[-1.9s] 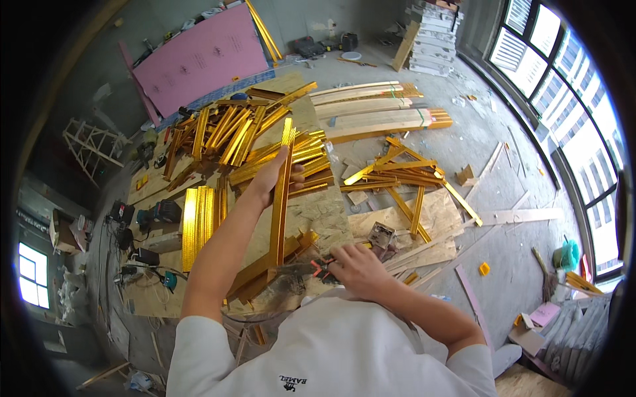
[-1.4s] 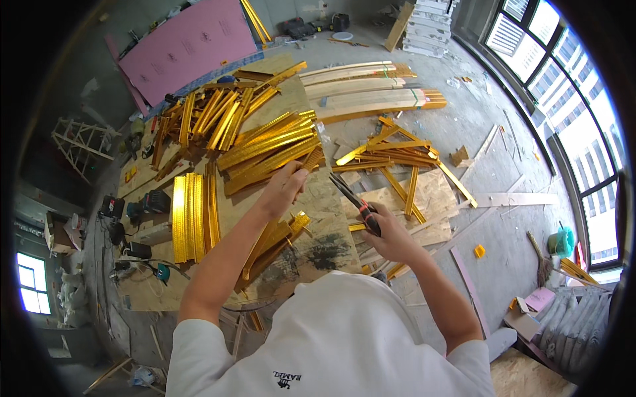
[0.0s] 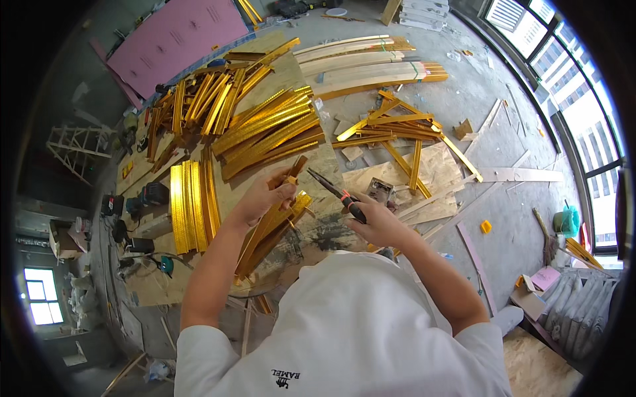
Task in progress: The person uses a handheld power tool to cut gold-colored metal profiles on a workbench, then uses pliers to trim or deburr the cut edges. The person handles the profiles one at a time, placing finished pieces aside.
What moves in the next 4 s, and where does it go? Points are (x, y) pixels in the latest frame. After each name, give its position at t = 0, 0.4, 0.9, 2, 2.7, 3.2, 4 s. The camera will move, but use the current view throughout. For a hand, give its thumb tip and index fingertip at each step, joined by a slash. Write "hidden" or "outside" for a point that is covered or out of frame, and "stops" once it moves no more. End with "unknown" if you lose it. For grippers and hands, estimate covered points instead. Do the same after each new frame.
long-nose pliers with black and red handles: (340, 195) (338, 197) (340, 210) (388, 251) (355, 200) (340, 209) (339, 204)
gold metal profile: hidden hidden hidden (275, 140) (279, 209) (279, 218) (266, 209)
left hand: (295, 186)/(298, 169) (303, 196)/(307, 175) (293, 208)/(294, 187) (280, 152)/(267, 139) (276, 222)/(274, 205) (310, 185)/(309, 195) (297, 190)/(298, 174)
right hand: (347, 225)/(348, 212) (347, 228)/(350, 219) (354, 245)/(356, 241) (378, 268)/(376, 268) (357, 231)/(361, 223) (346, 246)/(345, 233) (344, 231)/(348, 216)

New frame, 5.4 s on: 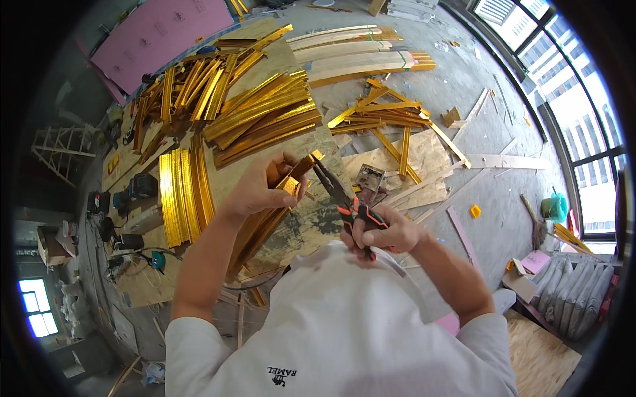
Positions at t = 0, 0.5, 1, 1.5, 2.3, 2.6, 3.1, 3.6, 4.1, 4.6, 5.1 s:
long-nose pliers with black and red handles: (344, 201) (323, 205) (321, 214) (328, 155) (325, 169) (314, 164) (323, 177) (325, 182) (325, 188) (391, 219) (397, 225)
gold metal profile: (273, 200) (280, 137) (234, 161) (251, 188) (261, 199) (252, 220) (256, 201) (256, 200) (246, 190) (252, 194) (252, 194)
left hand: (294, 203)/(304, 169) (236, 128)/(262, 143) (202, 108)/(226, 115) (266, 132)/(272, 150) (290, 152)/(285, 167) (281, 152)/(279, 177) (286, 169)/(286, 169) (283, 181)/(283, 164) (262, 175)/(268, 165) (262, 152)/(252, 143) (265, 116)/(260, 99)
right hand: (366, 242)/(366, 249) (339, 218)/(337, 209) (342, 212)/(338, 208) (353, 188)/(336, 173) (348, 200)/(340, 196) (337, 184)/(331, 176) (334, 203)/(333, 191) (335, 211)/(343, 206) (339, 211)/(334, 220) (388, 229)/(383, 236) (389, 243)/(387, 243)

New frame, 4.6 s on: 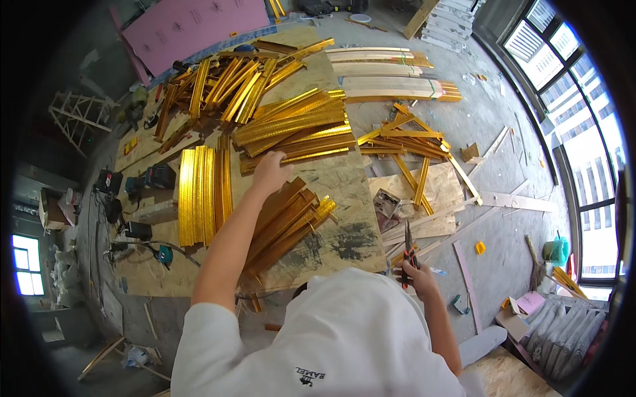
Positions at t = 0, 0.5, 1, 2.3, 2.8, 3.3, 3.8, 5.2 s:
long-nose pliers with black and red handles: (408, 252) (413, 259) (391, 201) (371, 217) (375, 201) (368, 213) (371, 210) (375, 226)
gold metal profile: hidden (290, 113) (306, 202) (301, 231) (292, 217) (306, 220) (309, 220) (284, 174)
left hand: (294, 166)/(283, 155) (300, 129)/(298, 111) (305, 215)/(305, 194) (345, 193)/(332, 204) (329, 180)/(326, 182) (341, 207)/(340, 183) (346, 204)/(337, 187) (298, 110)/(304, 129)
right hand: (404, 261)/(398, 266) (403, 274)/(400, 274) (391, 233)/(392, 222) (380, 248)/(380, 240) (378, 233)/(382, 218) (373, 240)/(375, 233) (374, 233)/(382, 230) (385, 246)/(382, 235)

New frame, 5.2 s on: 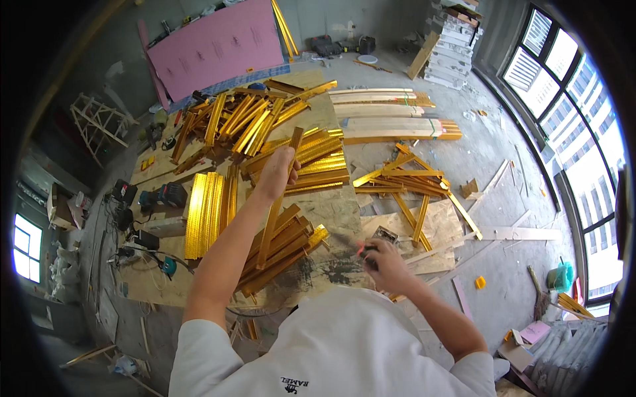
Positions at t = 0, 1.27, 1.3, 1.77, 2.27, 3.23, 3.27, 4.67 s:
long-nose pliers with black and red handles: (358, 249) (358, 230) (356, 230) (347, 218) (355, 222) (354, 248) (351, 249) (380, 236)
gold metal profile: (277, 198) (292, 239) (292, 240) (292, 254) (294, 237) (294, 246) (292, 248) (271, 243)
left hand: (290, 145)/(295, 162) (329, 209)/(317, 217) (328, 210)/(316, 217) (313, 202)/(309, 217) (323, 221)/(325, 201) (318, 234)/(316, 219) (315, 232)/(313, 218) (283, 194)/(289, 181)
right hand: (367, 268)/(365, 258) (361, 257)/(362, 252) (361, 256)/(361, 252) (358, 242)/(359, 230) (364, 247)/(365, 240) (373, 265)/(371, 281) (367, 266)/(362, 282) (376, 259)/(379, 256)

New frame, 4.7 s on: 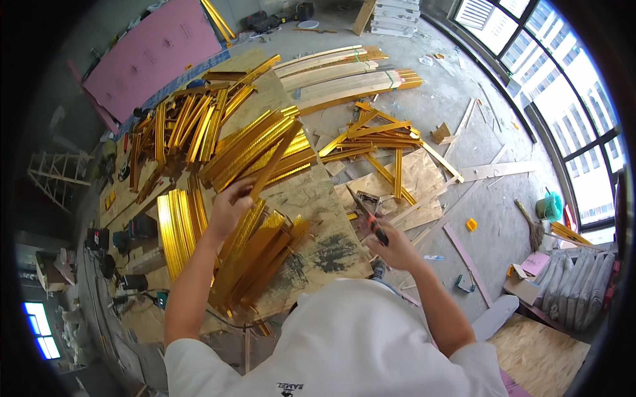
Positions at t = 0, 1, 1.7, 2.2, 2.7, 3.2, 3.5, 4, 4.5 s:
long-nose pliers with black and red handles: (368, 216) (347, 222) (332, 217) (334, 222) (324, 226) (325, 224) (340, 241) (310, 249) (347, 219)
gold metal profile: (258, 186) (280, 249) (269, 260) (250, 252) (262, 252) (263, 249) (262, 248) (259, 161) (250, 200)
left hand: (251, 197)/(254, 180) (309, 206)/(307, 209) (307, 207)/(294, 223) (278, 216)/(276, 213) (298, 232)/(291, 211) (300, 232)/(288, 213) (299, 241)/(290, 214) (225, 154)/(251, 165) (242, 151)/(257, 169)
right hand: (369, 243)/(371, 237) (358, 251)/(357, 240) (350, 237)/(349, 233) (345, 245)/(344, 232) (336, 249)/(338, 239) (335, 251)/(346, 241) (358, 271)/(368, 261) (343, 251)/(340, 245) (355, 244)/(355, 231)

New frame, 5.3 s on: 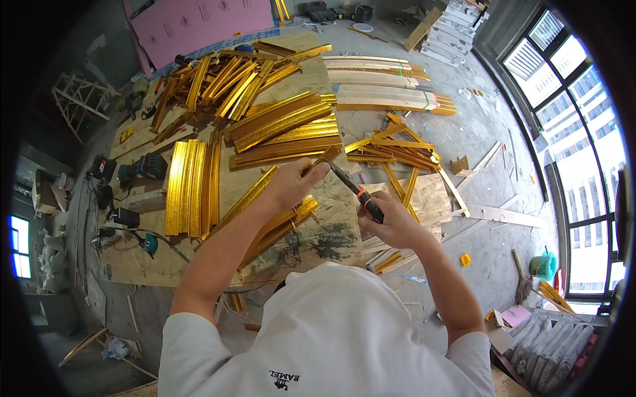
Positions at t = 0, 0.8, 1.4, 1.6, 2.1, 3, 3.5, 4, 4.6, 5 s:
long-nose pliers with black and red handles: (358, 192) (345, 195) (343, 200) (342, 200) (351, 211) (393, 257) (387, 267) (386, 247) (367, 196) (356, 208)
gold metal profile: (284, 201) (265, 205) (276, 206) (277, 207) (278, 206) (260, 193) hidden hidden hidden hidden
gold metal profile: hidden hidden hidden hidden hidden (277, 116) (275, 120) (280, 111) (289, 208) (287, 222)
left hand: (325, 167)/(310, 181) (299, 170)/(299, 171) (317, 195)/(316, 175) (319, 197)/(317, 176) (315, 207)/(313, 185) (281, 138)/(272, 124) (287, 139)/(281, 120) (279, 125)/(274, 112) (284, 223)/(284, 202) (327, 190)/(321, 197)
right hand: (361, 225)/(363, 215) (348, 221)/(349, 208) (348, 226)/(351, 219) (348, 225)/(352, 219) (357, 250)/(366, 243) (389, 267)/(381, 272) (381, 278)/(375, 284) (376, 263)/(378, 265) (368, 223)/(376, 223) (362, 240)/(365, 229)

